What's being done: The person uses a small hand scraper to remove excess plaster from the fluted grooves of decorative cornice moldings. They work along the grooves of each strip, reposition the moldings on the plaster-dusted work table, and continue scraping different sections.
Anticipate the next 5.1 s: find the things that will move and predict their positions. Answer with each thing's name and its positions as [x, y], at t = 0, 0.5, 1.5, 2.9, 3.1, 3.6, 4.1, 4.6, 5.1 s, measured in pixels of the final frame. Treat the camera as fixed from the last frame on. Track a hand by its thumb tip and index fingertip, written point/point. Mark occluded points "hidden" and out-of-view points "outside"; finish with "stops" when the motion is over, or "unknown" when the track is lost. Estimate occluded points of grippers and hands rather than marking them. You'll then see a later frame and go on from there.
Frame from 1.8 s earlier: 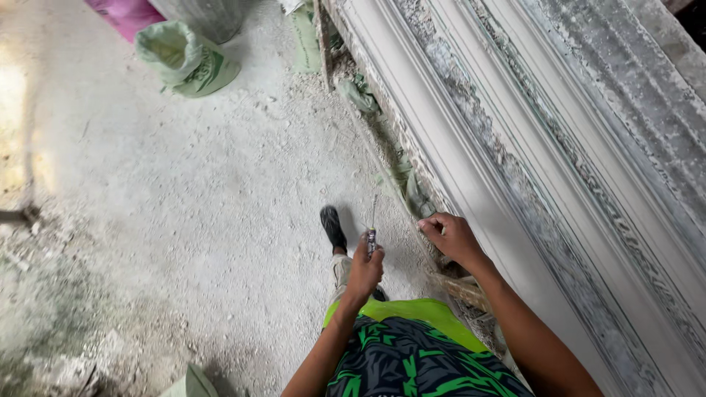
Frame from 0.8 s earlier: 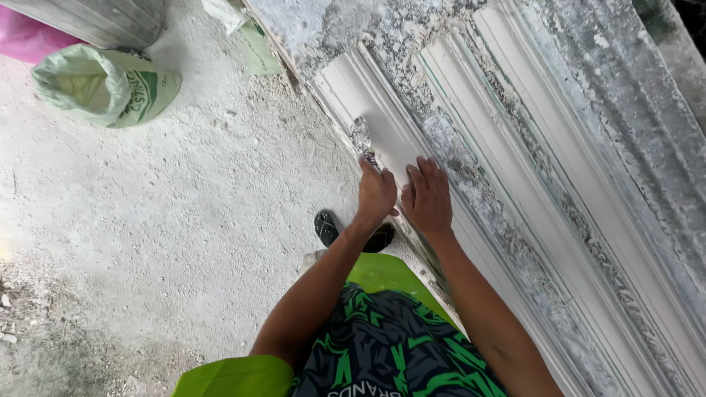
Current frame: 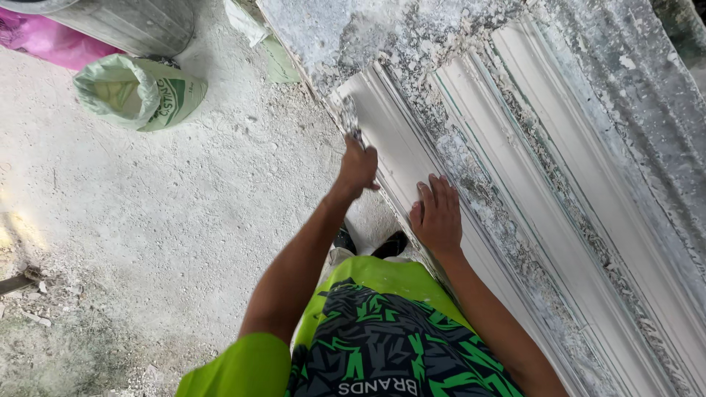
small metal hand scraper with purple handle: [352, 127] [358, 137] [341, 149] [437, 270] [431, 257] [480, 323] [478, 309] [521, 386] outside
left hand: [378, 162]/[357, 149] [369, 149]/[347, 133] [326, 167]/[330, 150] [414, 264]/[422, 270] [412, 251]/[418, 255] [463, 317]/[464, 318] [468, 306]/[468, 304] [503, 379]/[505, 378] outside
right hand: [418, 204]/[422, 185] [417, 204]/[422, 184] [419, 209]/[426, 191] [439, 300]/[469, 308] [436, 313]/[463, 323] [432, 341]/[445, 345] outside/[488, 396] outside outside

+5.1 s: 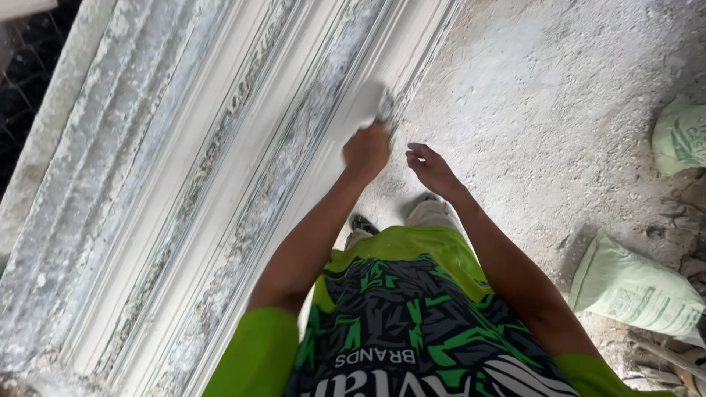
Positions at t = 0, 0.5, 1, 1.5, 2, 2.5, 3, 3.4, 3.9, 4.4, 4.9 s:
small metal hand scraper with purple handle: [382, 115] [405, 61] [411, 49] outside outside outside outside outside outside outside outside
left hand: [385, 137]/[386, 135] [406, 81]/[404, 82] [413, 71]/[410, 62] outside outside outside outside outside outside outside outside
right hand: [404, 155]/[403, 140] [434, 84]/[432, 72] [447, 8]/outside outside outside outside outside outside outside outside outside

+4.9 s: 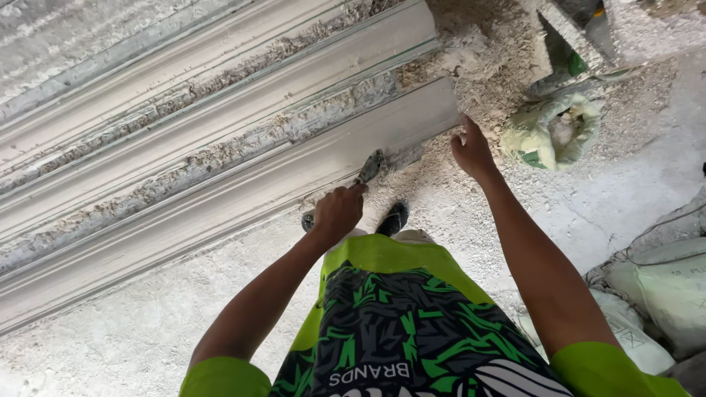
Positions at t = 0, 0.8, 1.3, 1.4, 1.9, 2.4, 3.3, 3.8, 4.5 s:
small metal hand scraper with purple handle: [366, 173] [456, 138] [345, 211] [333, 209] [318, 235] [298, 242] [164, 369] [97, 371] outside
left hand: [365, 193]/[370, 187] [451, 161]/[455, 161] [354, 210]/[360, 217] [343, 206]/[348, 212] [317, 235]/[323, 244] [302, 262]/[310, 256] [177, 379]/[178, 377] [95, 380]/[115, 377] outside
right hand: [446, 129]/[459, 100] [469, 134]/[469, 118] [447, 184]/[445, 178] [432, 192]/[432, 186] [383, 231]/[396, 229] [334, 235]/[342, 234] [191, 331]/[199, 321] [86, 361]/[104, 348] outside/[10, 379]

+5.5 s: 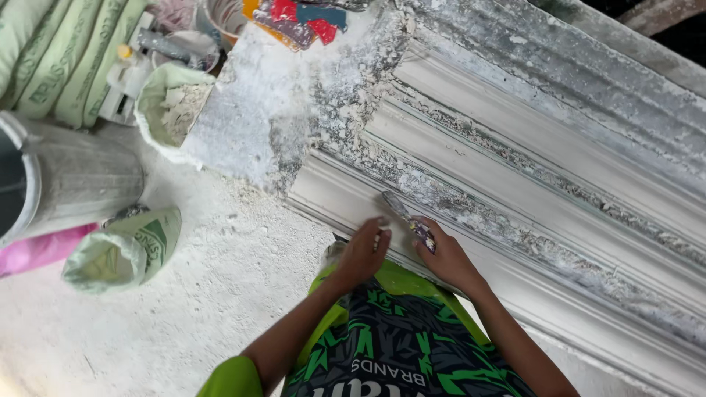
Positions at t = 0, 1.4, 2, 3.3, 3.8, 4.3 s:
small metal hand scraper with purple handle: [408, 218] [325, 177] [346, 174] [439, 204] [409, 179] [410, 178]
left hand: [388, 232]/[387, 220] [313, 180]/[312, 165] [344, 200]/[333, 175] [339, 200]/[333, 182] stops
right hand: [414, 244]/[416, 220] [331, 193]/[335, 185] [352, 186]/[352, 196] [445, 210]/[440, 214] [417, 187]/[410, 195] [416, 184]/[413, 193]

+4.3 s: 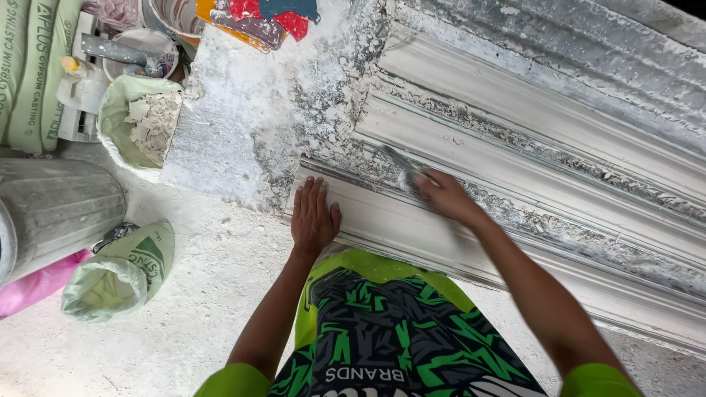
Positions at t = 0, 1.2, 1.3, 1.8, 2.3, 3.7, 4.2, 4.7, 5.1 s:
small metal hand scraper with purple handle: [407, 169] [485, 148] [489, 145] [396, 113] [428, 117] [563, 173] [592, 176] [698, 222] outside
left hand: [335, 203]/[324, 184] [464, 152]/[467, 138] [467, 149]/[466, 142] [378, 114]/[379, 108] [419, 134]/[416, 123] [564, 175]/[558, 166] [592, 180]/[594, 176] [693, 222]/[688, 216] outside
right hand: [414, 176]/[411, 183] [494, 162]/[487, 143] [498, 158]/[484, 141] [408, 125]/[399, 112] [466, 207]/[484, 181] [525, 234]/[548, 225] [649, 276]/[679, 267] [674, 289]/[689, 280] [665, 296]/[680, 282]

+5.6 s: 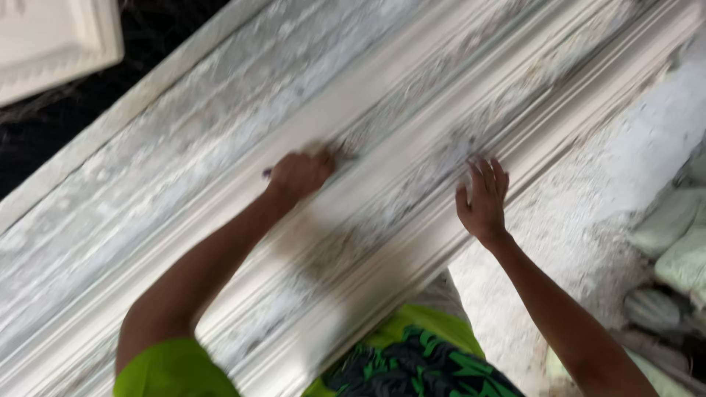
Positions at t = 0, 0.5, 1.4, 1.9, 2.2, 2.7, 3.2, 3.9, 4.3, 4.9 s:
small metal hand scraper with purple handle: [331, 158] [449, 56] outside [536, 39] [516, 102] [529, 72] [454, 148] [421, 157] [432, 148] [480, 109]
left hand: [323, 165]/[329, 156] [448, 61]/[442, 60] outside [538, 59]/[526, 44] [517, 121]/[506, 105] [530, 84]/[526, 72] [456, 171]/[453, 150] [425, 177]/[423, 169] [438, 163]/[435, 156] [472, 132]/[477, 121]
right hand: [460, 181]/[466, 157] [588, 39]/[600, 8] [589, 29]/outside [589, 26]/outside [590, 34]/[596, 4] [588, 72]/[593, 42] [575, 80]/[575, 54] [574, 85]/[574, 59] [576, 83]/[574, 58] [578, 80]/[576, 55]

